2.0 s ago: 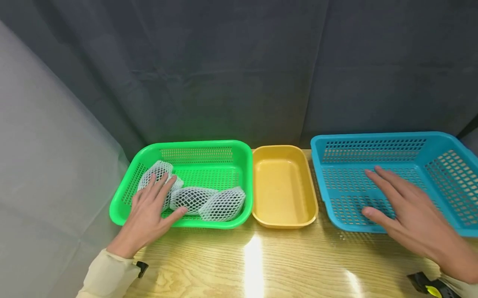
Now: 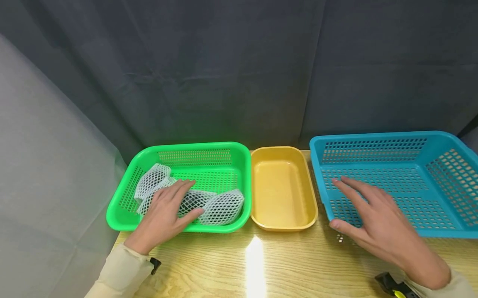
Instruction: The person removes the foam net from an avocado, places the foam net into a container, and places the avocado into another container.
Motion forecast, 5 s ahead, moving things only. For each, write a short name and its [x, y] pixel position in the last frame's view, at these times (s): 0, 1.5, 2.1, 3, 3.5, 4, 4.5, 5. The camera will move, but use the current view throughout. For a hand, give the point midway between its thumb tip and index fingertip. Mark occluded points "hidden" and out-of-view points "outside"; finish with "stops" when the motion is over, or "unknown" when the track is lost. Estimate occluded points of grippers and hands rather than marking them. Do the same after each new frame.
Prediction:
white foam net: [222, 208] [222, 208] [222, 208] [222, 208] [231, 207] [232, 208] [232, 207] [230, 203]
left hand: [206, 195] [223, 190] [234, 191] [239, 201] [241, 204] [242, 205] [241, 204] [238, 199]
right hand: [333, 201] [291, 204] [289, 208] [292, 207] [292, 207] [289, 210] [283, 214] [283, 214]

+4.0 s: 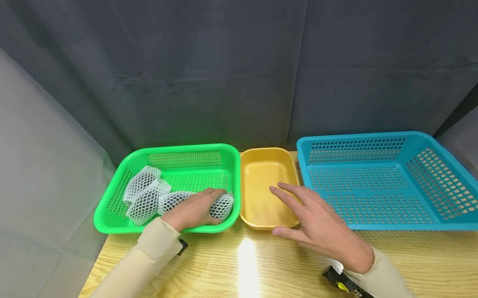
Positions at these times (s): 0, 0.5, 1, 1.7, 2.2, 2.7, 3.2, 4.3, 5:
white foam net: [221, 206] [221, 205] [219, 200] [214, 194] [213, 195] [218, 199] [231, 215] [261, 248] [271, 261]
dark green avocado: [220, 207] [220, 206] [218, 201] [212, 194] [210, 196] [215, 199] [228, 214] [256, 246] [267, 260]
left hand: [232, 205] [231, 204] [228, 199] [220, 191] [218, 192] [223, 195] [236, 207] [262, 234] [272, 245]
right hand: [277, 207] [272, 212] [272, 211] [272, 212] [272, 214] [274, 214] [277, 215] [285, 217] [289, 231]

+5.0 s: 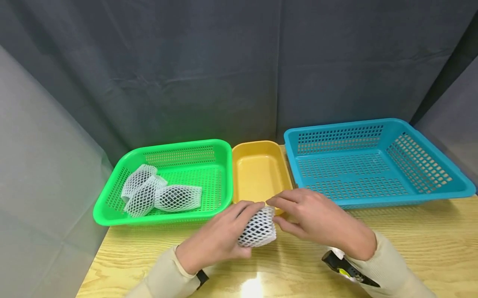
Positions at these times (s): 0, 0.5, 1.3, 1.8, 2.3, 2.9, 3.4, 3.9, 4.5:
white foam net: [258, 228] [267, 241] stops
dark green avocado: [255, 228] [264, 241] [265, 240] [267, 241] [269, 239] stops
left hand: [263, 224] [273, 237] stops
right hand: [278, 211] [286, 222] [287, 233] [285, 232] [280, 233] [279, 233] [280, 234] [276, 231] [272, 234]

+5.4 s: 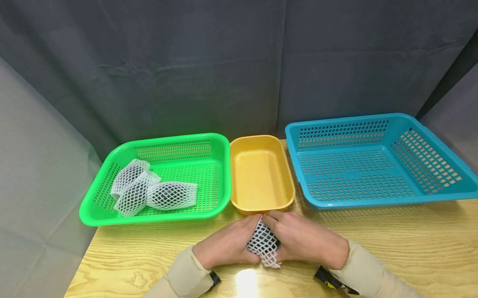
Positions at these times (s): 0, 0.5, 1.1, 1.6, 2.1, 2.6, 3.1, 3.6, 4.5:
dark green avocado: [267, 240] [268, 240] [270, 241] [273, 239] [276, 238] [280, 237] [282, 237] [285, 236] [288, 237]
right hand: [269, 240] [269, 240] [272, 241] [277, 240] [282, 238] [284, 236] [283, 236] [286, 239] [292, 243]

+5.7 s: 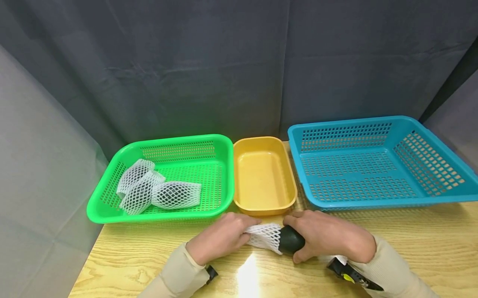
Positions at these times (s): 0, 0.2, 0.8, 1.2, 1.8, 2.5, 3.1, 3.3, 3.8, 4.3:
white foam net: [264, 237] [264, 237] [265, 237] [267, 241] [267, 238] [266, 236] [264, 231] [264, 223] [261, 207] [258, 183]
left hand: [263, 227] [262, 227] [264, 229] [267, 233] [266, 228] [262, 226] [256, 225] [256, 222] [260, 202] [259, 182]

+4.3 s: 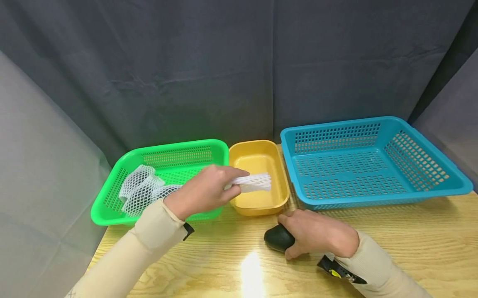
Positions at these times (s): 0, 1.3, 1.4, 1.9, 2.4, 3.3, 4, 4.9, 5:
white foam net: [251, 183] [260, 155] [261, 154] [266, 148] [266, 145] [265, 152] [269, 152] [268, 156] [268, 157]
left hand: [251, 181] [256, 158] [257, 156] [260, 149] [261, 146] [260, 153] [265, 153] [262, 157] [261, 159]

